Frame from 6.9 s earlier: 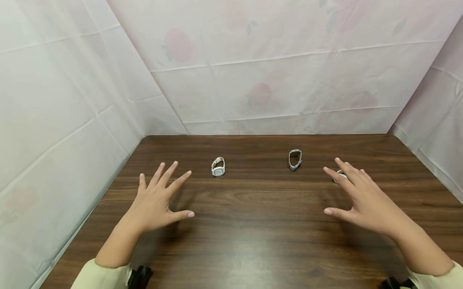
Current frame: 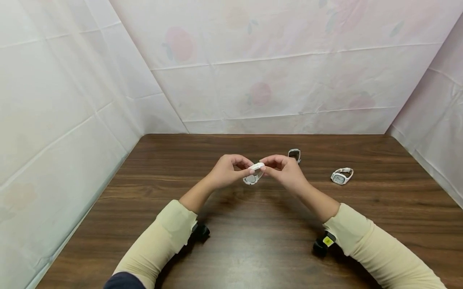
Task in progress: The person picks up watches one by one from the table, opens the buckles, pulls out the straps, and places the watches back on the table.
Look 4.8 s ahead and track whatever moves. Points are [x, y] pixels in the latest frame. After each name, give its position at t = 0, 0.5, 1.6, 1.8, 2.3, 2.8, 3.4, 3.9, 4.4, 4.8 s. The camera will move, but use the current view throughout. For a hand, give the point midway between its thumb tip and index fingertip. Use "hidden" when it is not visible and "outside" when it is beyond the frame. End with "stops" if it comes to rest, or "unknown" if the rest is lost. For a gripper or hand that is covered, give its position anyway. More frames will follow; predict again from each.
white watch: [253, 173] [255, 175] [255, 175] [255, 175] [255, 173] [256, 171] [257, 174] [259, 175] [259, 180] [259, 182]
right hand: [254, 166] [256, 167] [255, 169] [256, 168] [258, 166] [261, 163] [264, 160] [267, 161] [266, 161] [264, 164]

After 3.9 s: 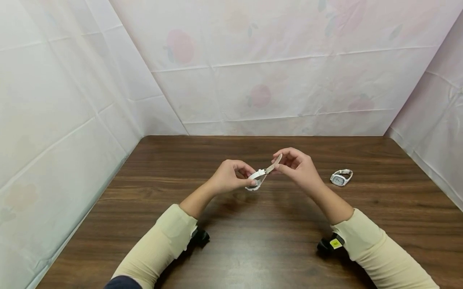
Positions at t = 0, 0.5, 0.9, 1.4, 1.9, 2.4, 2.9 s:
right hand: [267, 163] [266, 162] [264, 165] [266, 162] [270, 159] [278, 150] [274, 154]

